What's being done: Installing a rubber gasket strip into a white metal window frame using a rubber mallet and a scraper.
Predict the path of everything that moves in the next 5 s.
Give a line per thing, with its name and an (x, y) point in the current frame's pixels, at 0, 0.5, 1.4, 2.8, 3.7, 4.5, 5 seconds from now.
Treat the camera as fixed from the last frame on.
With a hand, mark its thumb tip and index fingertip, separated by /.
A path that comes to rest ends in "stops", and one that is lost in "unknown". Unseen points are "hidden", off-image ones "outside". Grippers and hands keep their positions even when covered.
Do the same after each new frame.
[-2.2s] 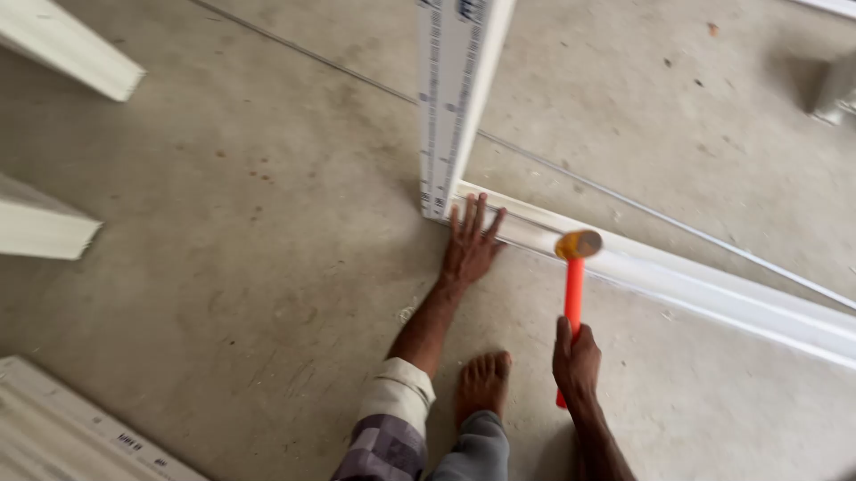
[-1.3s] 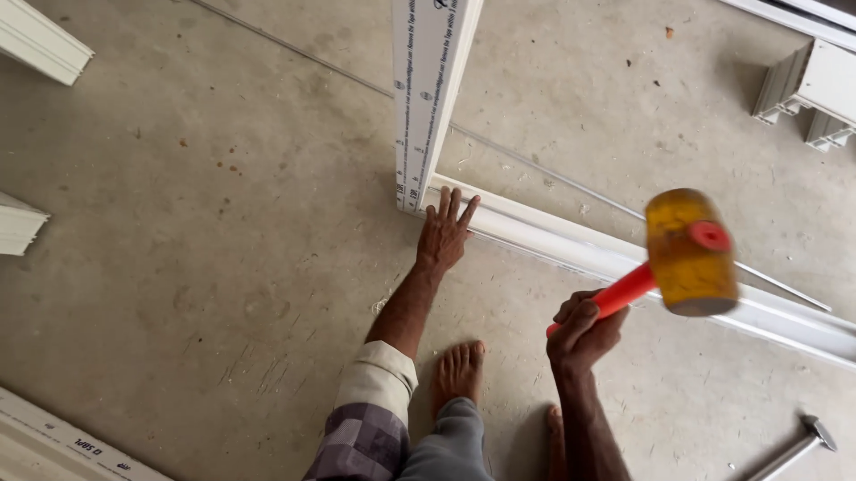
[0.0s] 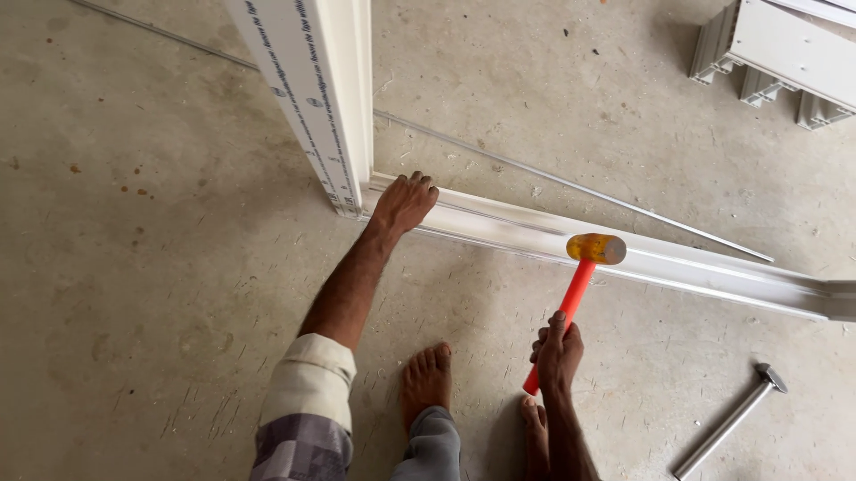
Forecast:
yellow mallet with orange handle: (576, 290) (571, 289) (631, 239) (564, 252) (587, 236) (537, 247) (536, 250)
thin grey gasket strip: (568, 237) (557, 235) (584, 243) (597, 236) (597, 236) (584, 232) (583, 237)
left hand: (422, 194)/(418, 196) (451, 204)/(445, 211) (496, 220)/(493, 216) (470, 241)/(464, 200) (430, 225)/(436, 193) (425, 185)/(425, 190) (423, 191)/(424, 194)
right hand: (562, 313)/(548, 325) (560, 312)/(545, 325) (635, 268)/(654, 281) (570, 282)/(577, 292) (582, 269)/(580, 271) (541, 278)/(546, 289) (540, 281)/(550, 285)

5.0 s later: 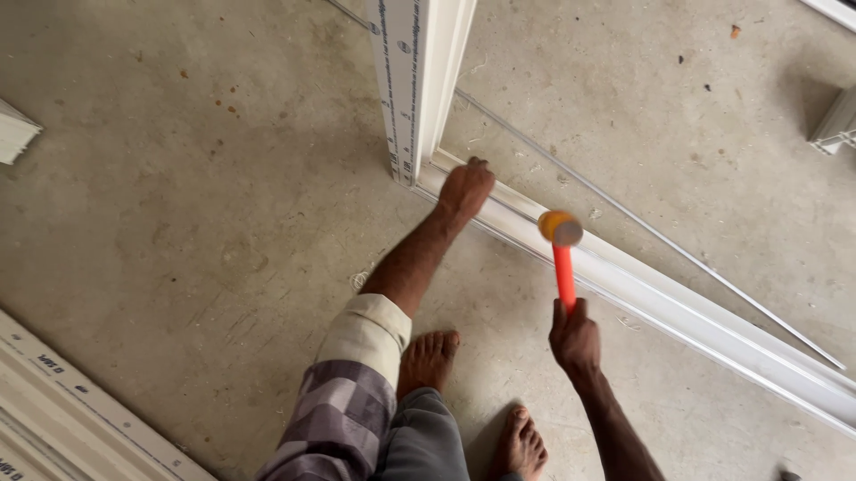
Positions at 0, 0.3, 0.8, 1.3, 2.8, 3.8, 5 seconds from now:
yellow mallet with orange handle: (564, 273) (629, 295) (636, 294) (631, 280) (740, 316) outside (791, 402)
thin grey gasket strip: (618, 274) (612, 273) (613, 270) (630, 279) (643, 280) (742, 296) (668, 270)
left hand: (472, 183)/(471, 186) (476, 179)/(475, 184) (476, 183)/(472, 186) (476, 183)/(471, 186) (494, 219)/(510, 195) (557, 217)/(556, 212) (558, 215)/(556, 209)
right hand: (558, 304)/(568, 313) (594, 318)/(591, 308) (599, 321)/(590, 310) (595, 299)/(587, 301) (645, 347)/(625, 360) (645, 409)/(623, 425) (632, 402)/(646, 409)

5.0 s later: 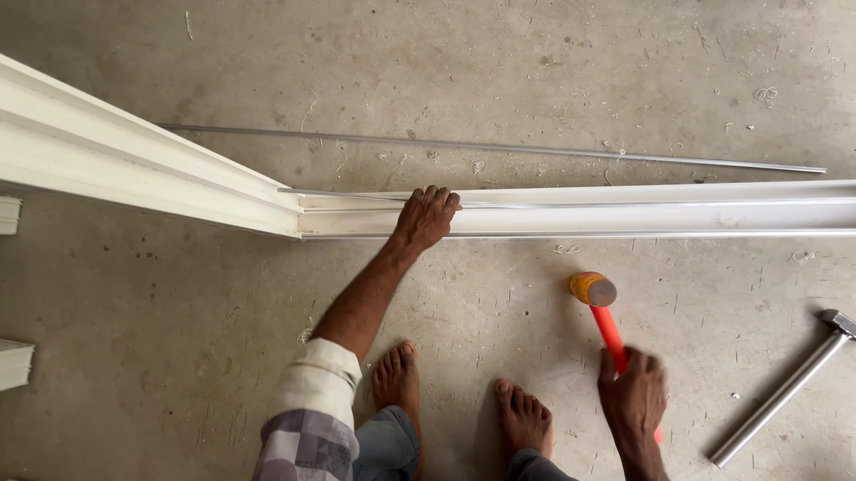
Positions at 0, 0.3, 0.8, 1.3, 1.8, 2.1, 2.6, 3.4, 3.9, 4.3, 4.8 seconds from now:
yellow mallet with orange handle: (610, 337) (603, 341) (586, 350) (586, 350) (586, 350) (586, 350) (607, 356) (501, 273) (347, 310) (259, 347) (180, 423)
thin grey gasket strip: (575, 204) (585, 206) (580, 205) (586, 208) (615, 207) (603, 206) stops
left hand: (453, 205)/(451, 199) (451, 208)/(459, 206) (464, 203)/(454, 210) (460, 211)/(461, 207) (443, 225)/(438, 197) (445, 240)/(433, 202) (438, 234)/(426, 200) (451, 235)/(439, 201) (451, 234)/(442, 201) (454, 237)/(444, 205) (430, 241)/(420, 206)
right hand: (604, 353)/(627, 353) (529, 222)/(532, 200) (545, 206)/(526, 204) (547, 209)/(523, 204) (565, 213)/(561, 194) (639, 334)/(665, 317) (624, 347)/(643, 340) (594, 267)/(593, 282) (565, 276)/(573, 283) (567, 279)/(567, 274) (597, 288)/(588, 289)

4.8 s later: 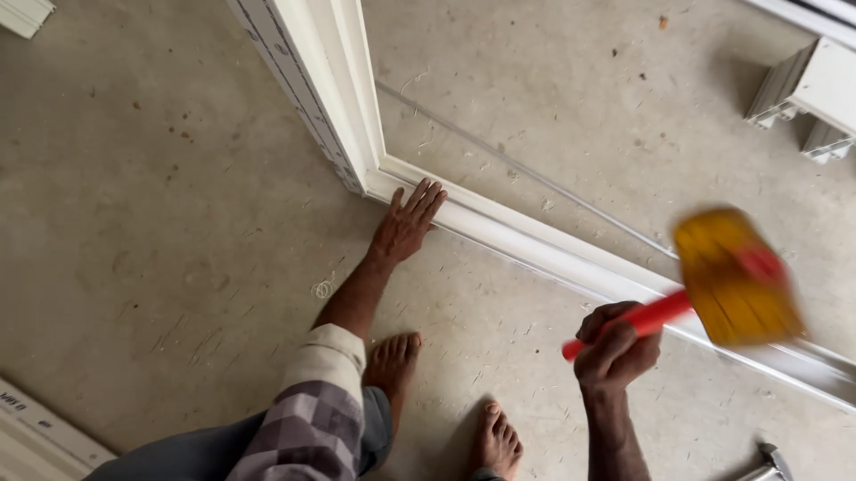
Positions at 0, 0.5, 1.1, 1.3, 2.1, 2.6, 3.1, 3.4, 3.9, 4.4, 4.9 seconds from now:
yellow mallet with orange handle: (667, 309) (591, 268) (549, 300) (557, 302) (352, 188) (339, 215) (351, 211) (230, 185) (305, 220) (371, 210) (396, 197)
thin grey gasket strip: (595, 267) (595, 267) (595, 267) (595, 267) (595, 267) (595, 267) (595, 267) (595, 267) (586, 258) (574, 247) (567, 241)
left hand: (435, 227)/(441, 191) (431, 221)/(438, 190) (429, 224)/(436, 188) (401, 188)/(406, 178) (247, 140)/(215, 106) (229, 52)/(311, 15) (245, 39)/(296, 59) (267, 45)/(304, 13) (291, 82)/(318, 61) (426, 182)/(426, 184) (440, 181)/(440, 176)
right hand: (627, 320)/(608, 320) (598, 286)/(578, 283) (592, 285)/(585, 297) (608, 267)/(605, 288) (482, 258)/(483, 280) (472, 260)/(476, 279) (462, 259)/(472, 274) (466, 251)/(463, 262) (470, 240)/(471, 261) (486, 266)/(476, 279) (482, 264)/(476, 281)

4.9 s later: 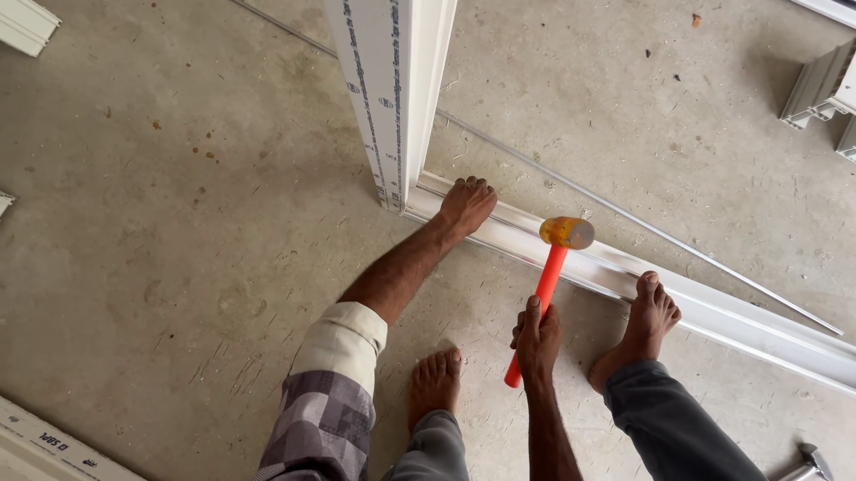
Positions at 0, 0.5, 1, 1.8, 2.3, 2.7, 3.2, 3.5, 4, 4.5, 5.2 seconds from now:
yellow mallet with orange handle: (548, 281) (534, 275) (532, 276) (659, 261) (770, 265) (624, 246) (627, 261) (630, 263) (564, 296) (547, 297) (549, 303)
thin grey gasket strip: (615, 270) (610, 271) (608, 274) (598, 279) (598, 279) (598, 279) (598, 279) (598, 279) (604, 281) (612, 276) (620, 266)
left hand: (477, 205)/(477, 200) (488, 205)/(486, 200) (483, 206)/(484, 203) (475, 220)/(483, 209) (469, 239)/(471, 203) (468, 240)/(470, 207) (472, 236)/(474, 203) (476, 234)/(478, 202) (458, 207)/(464, 194) (519, 239)/(510, 229) (505, 221)/(505, 225)
right hand: (535, 296)/(526, 312) (514, 292)/(514, 311) (522, 298)/(519, 315) (605, 298)/(592, 293) (700, 291)/(677, 276) (671, 299)/(644, 281) (584, 300)/(577, 311) (573, 296)/(563, 301) (549, 318)/(534, 335) (537, 317)/(520, 332) (536, 322)/(519, 334)

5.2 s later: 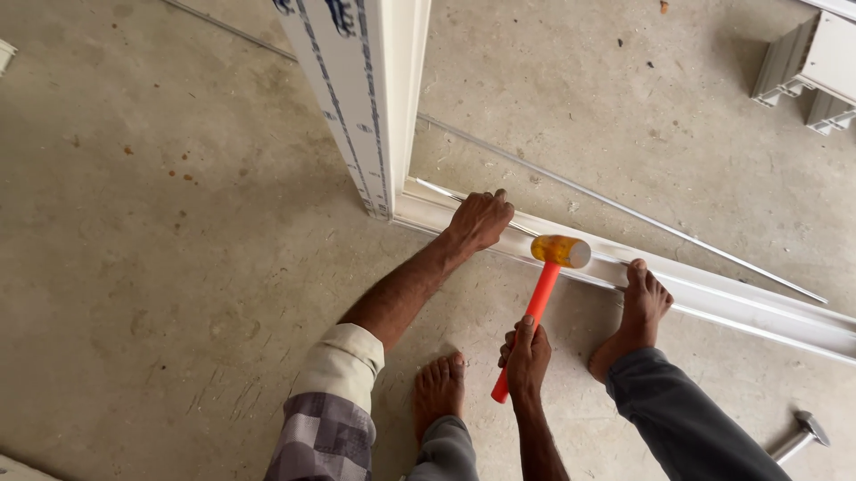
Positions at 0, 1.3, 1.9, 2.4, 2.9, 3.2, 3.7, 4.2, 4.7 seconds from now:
yellow mallet with orange handle: (540, 295) (566, 286) (587, 285) (658, 255) outside outside outside stops
thin grey gasket strip: (613, 261) (623, 280) (635, 273) (638, 271) (649, 295) (624, 268) (624, 268) (624, 268) (624, 316)
blue-handled scraper: hidden hidden hidden hidden outside outside outside outside (613, 379)
left hand: (490, 217)/(490, 220) (489, 215)/(479, 216) (481, 222)/(475, 209) (473, 209)/(475, 197) (445, 219)/(442, 219) (444, 224)/(448, 217) (370, 255)/(379, 246) (363, 262)/(377, 260) (503, 282)/(491, 271)
right hand: (531, 317)/(514, 330) (586, 300)/(606, 288) (577, 308)/(573, 329) (684, 291)/(706, 271) outside outside outside outside (609, 411)/(621, 387)

